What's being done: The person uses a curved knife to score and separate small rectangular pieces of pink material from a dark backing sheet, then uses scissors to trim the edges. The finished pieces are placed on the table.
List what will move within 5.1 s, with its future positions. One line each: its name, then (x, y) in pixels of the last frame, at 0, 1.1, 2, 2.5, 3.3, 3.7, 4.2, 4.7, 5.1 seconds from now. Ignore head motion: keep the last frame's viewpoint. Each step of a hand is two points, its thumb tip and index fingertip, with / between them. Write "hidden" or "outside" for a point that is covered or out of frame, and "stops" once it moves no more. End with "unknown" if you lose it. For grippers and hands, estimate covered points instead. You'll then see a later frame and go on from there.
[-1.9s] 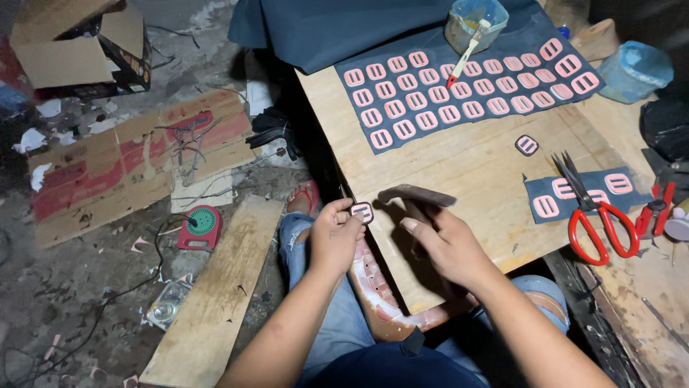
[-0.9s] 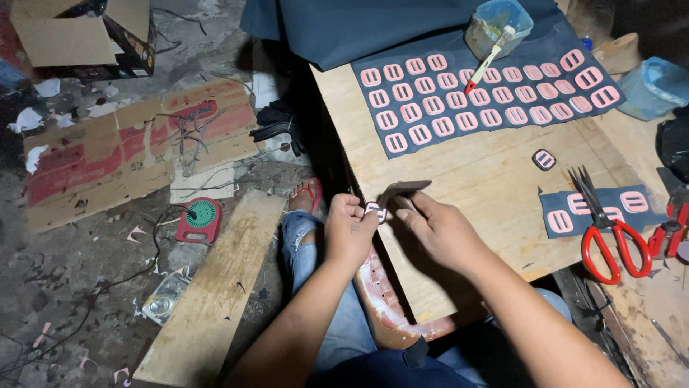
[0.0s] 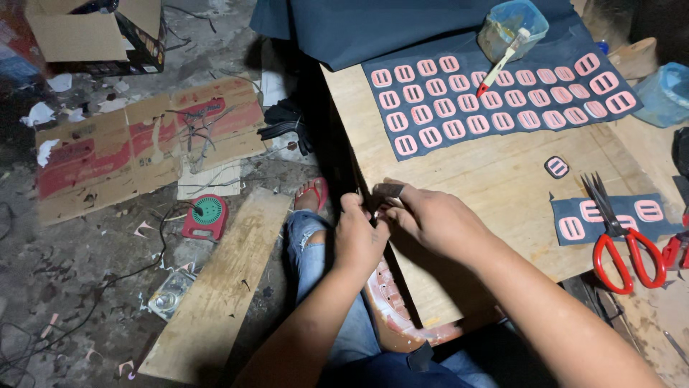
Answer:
wooden-handled cobbler's hammer: (392, 195) (383, 184) (387, 202) (466, 228) (524, 269) stops
pink buckle wrapped in dark fabric: (376, 218) (381, 215) (380, 216) (395, 232) (437, 270) (428, 273) (433, 289) (429, 291) (436, 281)
left hand: (382, 217)/(358, 199) (385, 217)/(372, 214) (387, 222)/(366, 216) (393, 241)/(388, 230) (433, 290)/(438, 271) (424, 282)/(422, 252) (437, 297)/(438, 285) (434, 301)/(433, 289) (412, 266)/(433, 277)
right hand: (392, 215)/(385, 192) (388, 194)/(375, 168) (405, 228)/(391, 198) (464, 243)/(463, 215) (457, 269)/(444, 257) (467, 270)/(448, 256) (452, 280)/(443, 281) (450, 296)/(447, 288) (458, 276)/(451, 268)

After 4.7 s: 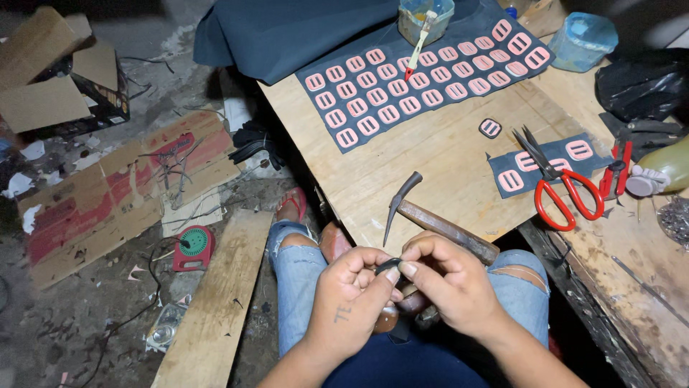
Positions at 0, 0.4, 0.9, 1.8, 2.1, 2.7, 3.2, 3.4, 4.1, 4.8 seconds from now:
left hand: (393, 274)/(393, 264) (369, 246)/(392, 254) (387, 261)/(391, 251) (381, 261)/(387, 257) (388, 267)/(386, 249) (400, 279)/(390, 249) (389, 263)/(384, 258) (394, 268)/(391, 265) (397, 269)/(399, 262) (385, 261)/(397, 253)
right hand: (410, 267)/(407, 260) (419, 248)/(412, 243) (408, 266)/(403, 252) (408, 263)/(401, 246) (408, 260)/(405, 249) (427, 243)/(413, 241) (424, 253)/(412, 244) (417, 254)/(412, 260) (430, 247)/(418, 251) (408, 263)/(402, 251)

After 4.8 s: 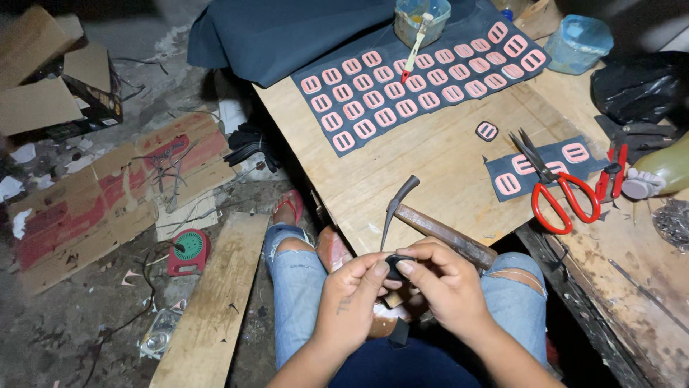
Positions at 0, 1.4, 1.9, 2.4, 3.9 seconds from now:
pink buckle wrapped in dark fabric: (397, 266) (464, 113) stops
left hand: (382, 266)/(395, 257) (414, 370)/(416, 269) outside/(430, 269) (450, 368)/(406, 243) (361, 257)/(371, 272)
right hand: (405, 267)/(400, 255) (411, 328)/(419, 325) (420, 337)/(422, 325) (424, 264)/(414, 234) (549, 192)/(562, 183)

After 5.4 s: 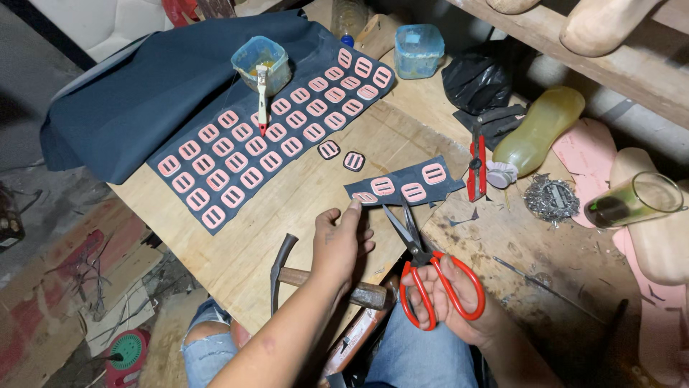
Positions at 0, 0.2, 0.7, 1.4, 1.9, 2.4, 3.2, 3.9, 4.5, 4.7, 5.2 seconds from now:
red-handled scissors: (424, 262) (417, 271) (401, 285) (406, 290) (409, 287) (408, 285) (393, 272) (397, 268) (390, 265) (392, 262) (370, 292)
pink buckle with dark fabric backing: (364, 198) (361, 194) (360, 241) (359, 244) (360, 242) (364, 248) (338, 240) (338, 245) (317, 246) (309, 248) (293, 284)
small dark fabric strip with pink buckles: (401, 184) (400, 184) (395, 220) (395, 222) (394, 222) (398, 222) (384, 223) stops
left hand: (356, 206)/(340, 212) (367, 193)/(351, 188) (365, 244)/(363, 229) (360, 249)/(362, 234) (359, 249)/(362, 233) (365, 255)/(368, 239) (345, 243)/(342, 225) (349, 247)/(347, 231) (328, 249)/(328, 233) (321, 251)/(317, 234) (315, 277)/(320, 257)
right hand: (451, 256)/(409, 284) (432, 274)/(404, 289) (403, 303)/(395, 304) (407, 314)/(399, 312) (421, 305)/(399, 311) (411, 298)/(398, 302) (395, 286)/(385, 286) (403, 283)/(397, 281) (403, 279)/(397, 280) (404, 273)/(398, 276) (382, 304)/(369, 291)

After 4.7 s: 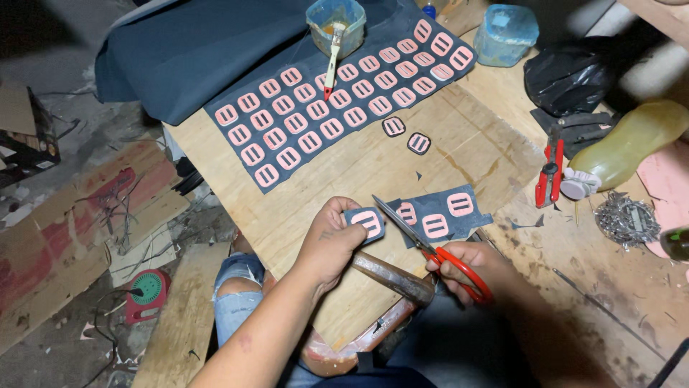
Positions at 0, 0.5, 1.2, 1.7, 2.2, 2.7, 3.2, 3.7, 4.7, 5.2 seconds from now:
red-handled scissors: (436, 253) (419, 280) (419, 309) (409, 318) (422, 313) (416, 319) (412, 316) (438, 311) (472, 242) (511, 210)
pink buckle with dark fabric backing: (366, 224) (361, 247) (358, 269) (364, 270) (358, 276) (354, 276) (359, 283) (349, 290) (332, 270) (287, 247)
left hand: (365, 229)/(363, 211) (362, 254)/(369, 235) (358, 276)/(369, 260) (367, 279)/(374, 264) (358, 284)/(372, 270) (354, 283)/(362, 266) (358, 290)/(373, 277) (350, 297)/(365, 283) (327, 275)/(328, 251) (287, 253)/(291, 243)
right hand: (441, 266)/(433, 268) (422, 293)/(407, 278) (426, 316)/(408, 304) (416, 332)/(397, 300) (435, 330)/(418, 313) (426, 336)/(406, 313) (420, 329)/(404, 311) (449, 329)/(440, 312) (485, 264)/(500, 242) (473, 244)/(484, 228)

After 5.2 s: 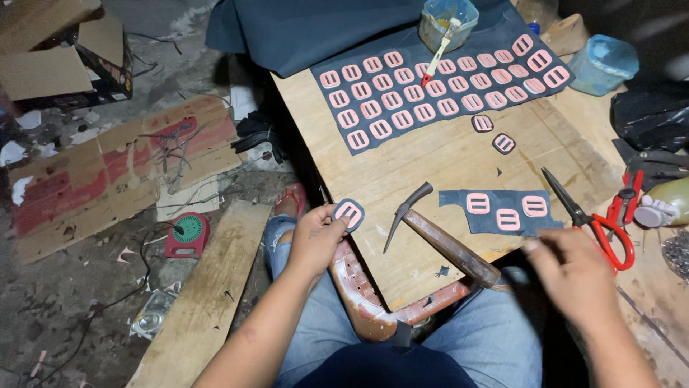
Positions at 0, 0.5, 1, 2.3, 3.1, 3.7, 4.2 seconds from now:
wooden-handled cobbler's hammer: (436, 237) (438, 219) (382, 151) (341, 165) (329, 164) (327, 168) (337, 170)
left hand: (346, 220)/(350, 212) (353, 215)/(356, 207) (347, 194)/(348, 190) (343, 199)/(338, 199) stops
right hand: (528, 251)/(541, 240) (457, 244)/(479, 212) (362, 185)/(374, 169) (363, 202)/(371, 181) (356, 197)/(361, 179) (358, 196)/(359, 181) (363, 200)/(368, 185)

